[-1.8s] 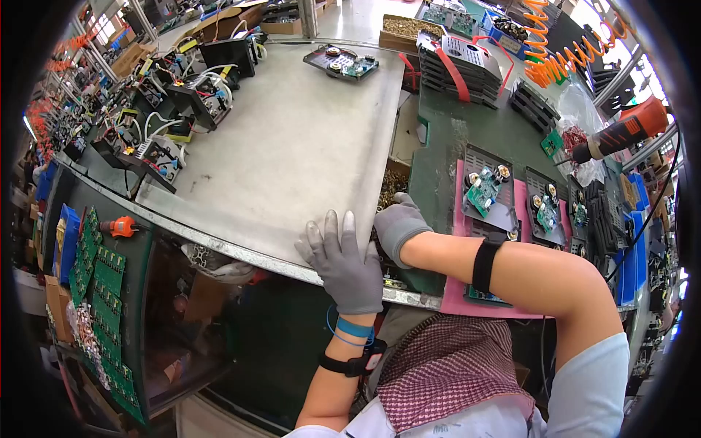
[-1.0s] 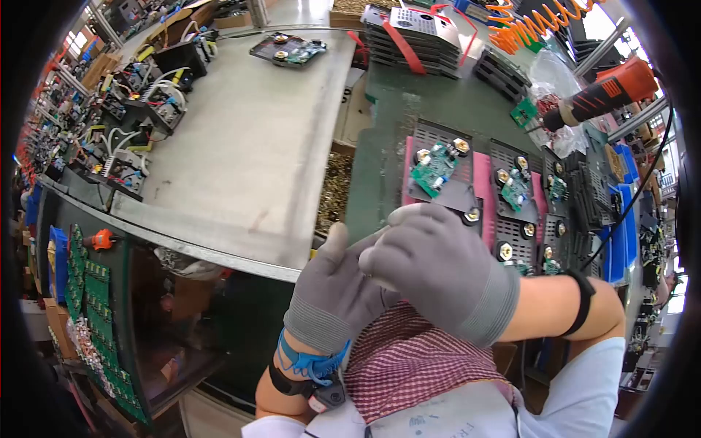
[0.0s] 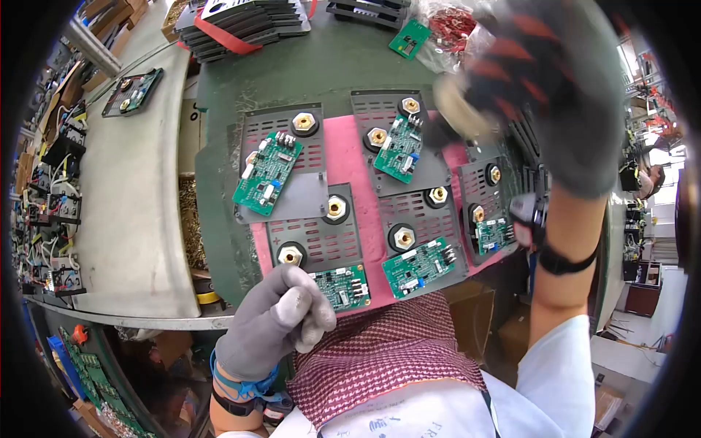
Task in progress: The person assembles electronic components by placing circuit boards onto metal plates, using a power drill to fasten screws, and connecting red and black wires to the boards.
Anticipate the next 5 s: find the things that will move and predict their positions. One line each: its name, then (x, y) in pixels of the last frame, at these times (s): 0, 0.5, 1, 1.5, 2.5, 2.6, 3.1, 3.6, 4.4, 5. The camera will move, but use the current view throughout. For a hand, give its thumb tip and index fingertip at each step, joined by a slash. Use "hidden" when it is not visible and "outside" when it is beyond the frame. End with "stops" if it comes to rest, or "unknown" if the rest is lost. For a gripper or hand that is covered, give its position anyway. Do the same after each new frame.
orange and black power drill: (509, 71) (599, 265) (604, 259) (610, 247) (546, 41) (528, 40) (493, 46) (480, 44) (497, 31) (594, 145)
green circuit board: (400, 148) (400, 148) (400, 148) (400, 148) (421, 162) (420, 165) (419, 166) (419, 167) (416, 163) (410, 165)
left hand: (291, 288)/(312, 288) (417, 225)/(428, 271) (442, 223)/(450, 266) (448, 192)/(462, 243) (417, 182)/(411, 139) (411, 186)/(406, 142) (403, 184)/(404, 142) (403, 184)/(404, 144) (405, 173)/(399, 136) (391, 172)/(405, 189)
right hand: (544, 31)/outside (650, 289)/(630, 247) (652, 280)/(633, 247) (660, 260)/(641, 231) (584, 43)/(550, 42) (556, 36)/(523, 43) (548, 30)/(519, 41) (533, 29)/(499, 47) (549, 24)/(523, 45) (658, 119)/(638, 141)

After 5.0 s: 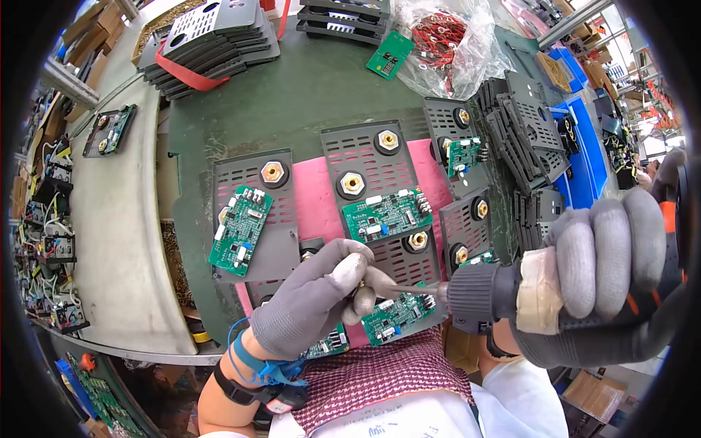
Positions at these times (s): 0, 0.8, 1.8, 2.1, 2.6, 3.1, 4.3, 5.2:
orange and black power drill: (580, 296) (606, 304) (594, 155) (554, 127) (523, 145) (517, 158) (507, 239) (507, 226)
left hand: (355, 253)/(372, 262) (366, 282)/(404, 282) (358, 280)/(330, 214) (360, 251)/(338, 194) (355, 252)/(340, 201) (352, 252)/(340, 202) (323, 236)/(340, 239) (310, 214)/(347, 247)

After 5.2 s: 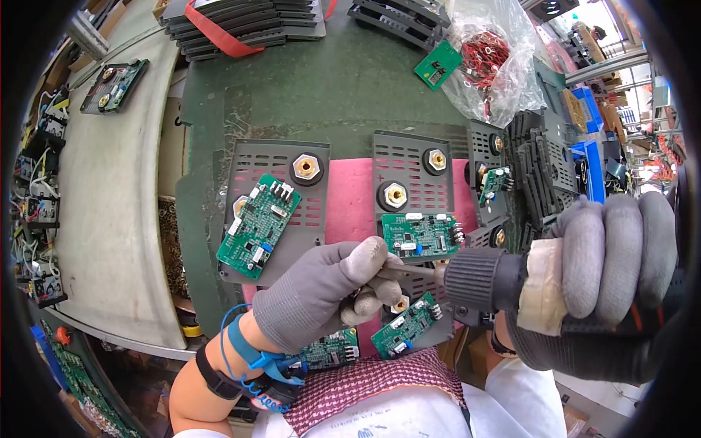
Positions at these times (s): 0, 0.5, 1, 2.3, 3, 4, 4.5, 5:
orange and black power drill: (580, 293) (529, 158) (489, 131) (495, 152) (385, 162) (594, 306) (576, 339) (563, 328)
left hand: (371, 234)/(394, 269) (411, 303)/(402, 281) (379, 263)/(379, 222) (373, 256)/(369, 209) (361, 248)/(360, 219) (360, 230)/(362, 209) (370, 279)/(381, 303) (352, 255)/(385, 290)

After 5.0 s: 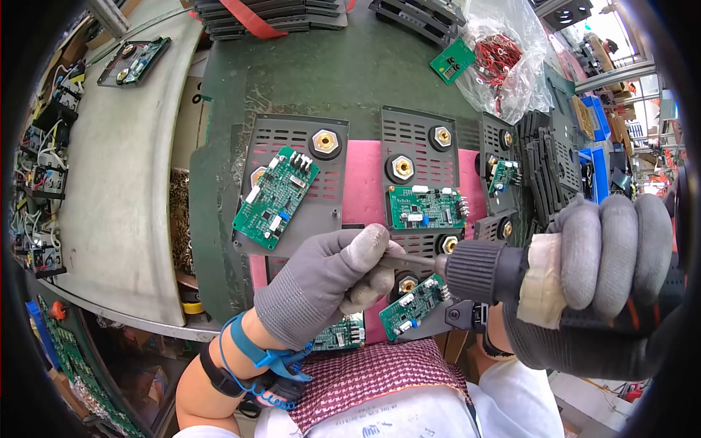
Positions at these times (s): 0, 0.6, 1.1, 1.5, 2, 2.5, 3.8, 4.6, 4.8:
orange and black power drill: (580, 287) (519, 171) (495, 166) (453, 189) (589, 276) (437, 402) (513, 111) (446, 83) (436, 93)
green circuit board: (276, 197) (276, 197) (276, 197) (276, 197) (276, 197) (276, 197) (279, 179) (291, 231) (295, 230)
left hand: (371, 217)/(399, 262) (374, 236)/(378, 198) (383, 217)/(385, 204) (390, 216)/(386, 214) (362, 219)/(372, 206) (238, 260)/(278, 277) (270, 223)/(243, 175) (262, 263)/(272, 185) (263, 261)/(278, 190)
right hand: (577, 214)/(598, 213) (599, 126)/(504, 145) (572, 114)/(485, 81) (541, 264)/(454, 56) (660, 289)/(645, 272) unknown

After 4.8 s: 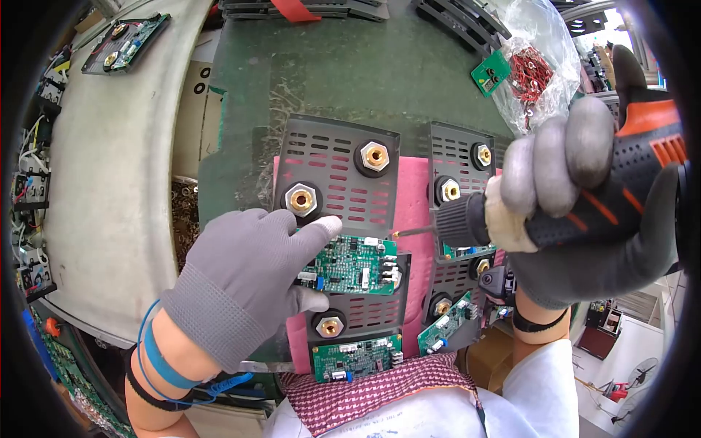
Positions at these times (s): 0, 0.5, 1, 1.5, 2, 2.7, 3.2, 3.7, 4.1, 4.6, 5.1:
orange and black power drill: (586, 197) (560, 193) (554, 190) (542, 179) (613, 298) (572, 431) (574, 425) (590, 349) (557, 280) (513, 325) (499, 383)
green circuit board: (343, 265) (340, 259) (338, 257) (336, 256) (328, 249) (328, 249) (328, 249) (328, 249) (328, 249) (336, 251) (342, 247)
gray vented metal plate with brass terminals: (336, 200) (336, 200) (336, 200) (336, 200) (336, 200) (336, 200) (336, 200) (336, 200) (336, 200) (349, 192) (359, 191)
left hand: (311, 305)/(327, 223) (309, 303)/(325, 218) (305, 301)/(323, 214) (313, 294)/(317, 210) (269, 270)/(289, 234) (312, 327)/(352, 340) (308, 328)/(359, 336) (302, 348)/(304, 321) (276, 288)/(282, 198) (277, 275)/(288, 215) (285, 267)/(288, 211)

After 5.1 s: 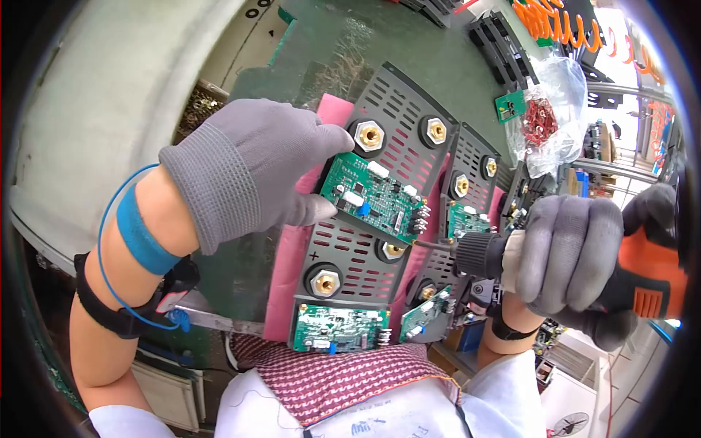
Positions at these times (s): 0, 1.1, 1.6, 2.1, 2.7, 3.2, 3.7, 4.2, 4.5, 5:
orange and black power drill: (586, 272) (645, 283) (636, 283) (638, 263) (641, 253) (599, 77) (541, 65) (547, 74) (531, 73) (515, 53)
green circuit board: (373, 198) (388, 192) stops
left hand: (308, 203)/(333, 145) (311, 190)/(338, 175) (320, 161)/(351, 217) (333, 153)/(372, 206) (322, 144)/(369, 190) (322, 149)/(318, 171) (354, 192)/(342, 189) (351, 190)/(339, 189) (351, 191)/(337, 190) (345, 198)/(338, 189)

